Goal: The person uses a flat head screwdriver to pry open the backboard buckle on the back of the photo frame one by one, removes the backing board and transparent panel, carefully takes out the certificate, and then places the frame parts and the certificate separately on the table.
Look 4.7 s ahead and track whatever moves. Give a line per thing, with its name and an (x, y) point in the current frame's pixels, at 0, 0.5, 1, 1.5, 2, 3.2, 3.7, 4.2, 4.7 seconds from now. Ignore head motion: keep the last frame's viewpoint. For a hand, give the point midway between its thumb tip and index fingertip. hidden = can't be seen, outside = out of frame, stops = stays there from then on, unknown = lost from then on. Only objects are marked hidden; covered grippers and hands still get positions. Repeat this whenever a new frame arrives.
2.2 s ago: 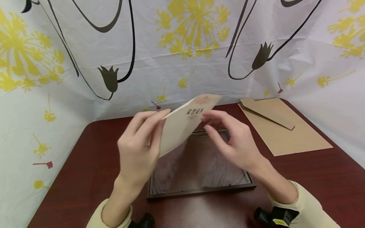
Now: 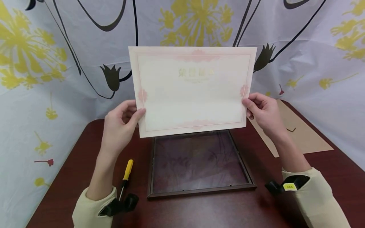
cream certificate with pink border: (193, 91) (195, 99) (195, 118) (194, 126) (195, 127) (204, 109) (206, 118) (206, 121) (208, 124)
dark brown photo frame: (197, 160) (197, 160) (197, 160) (197, 160) (197, 165) (200, 175) stops
transparent plastic panel: (197, 160) (197, 160) (197, 160) (197, 160) (197, 166) (200, 175) stops
left hand: (147, 107) (155, 115) (161, 128) (163, 131) (163, 133) (172, 123) (175, 128) (175, 134) (178, 134)
right hand: (246, 102) (244, 106) (235, 120) (231, 126) (232, 128) (244, 114) (244, 120) (244, 125) (247, 128)

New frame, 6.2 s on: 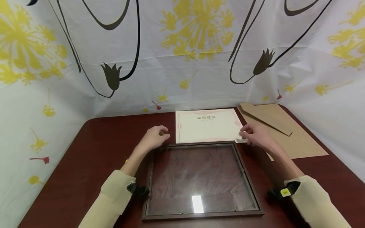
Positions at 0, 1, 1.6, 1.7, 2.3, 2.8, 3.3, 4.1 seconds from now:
dark brown photo frame: (198, 177) (199, 178) (195, 177) (194, 177) (191, 174) (190, 174) (190, 174) (192, 177)
transparent plastic panel: (198, 177) (199, 178) (195, 177) (194, 177) (191, 174) (190, 173) (190, 173) (192, 176)
left hand: (172, 133) (156, 151) (152, 152) (152, 151) (149, 148) (150, 147) (150, 147) (151, 152)
right hand: (243, 133) (237, 147) (233, 146) stops

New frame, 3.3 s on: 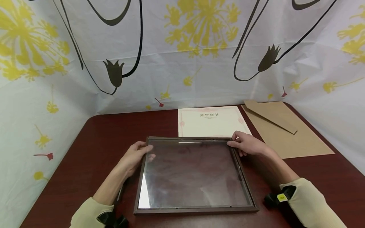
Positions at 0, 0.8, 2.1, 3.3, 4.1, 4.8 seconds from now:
transparent plastic panel: (193, 171) (194, 174) (193, 173) (186, 171) (169, 147) (155, 120)
left hand: (153, 145) (153, 150) (156, 145) (152, 150) (132, 130) (120, 106)

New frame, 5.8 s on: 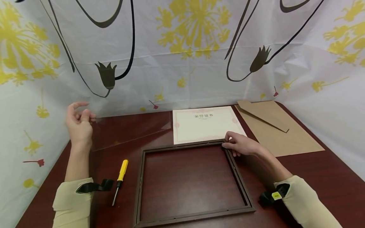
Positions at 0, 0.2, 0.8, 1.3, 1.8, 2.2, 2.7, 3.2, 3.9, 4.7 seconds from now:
transparent plastic panel: (130, 117) (128, 118) (127, 127) (127, 130) (129, 134) (130, 134) (133, 134) (136, 133) (137, 132) (140, 131)
left hand: (90, 106) (89, 107) (89, 115) (93, 118) (98, 125) (103, 128) (106, 132) (111, 129) (115, 130) (118, 132)

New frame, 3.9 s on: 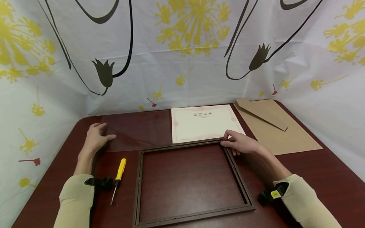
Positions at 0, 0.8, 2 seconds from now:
left hand: (113, 129) (116, 130) (118, 123)

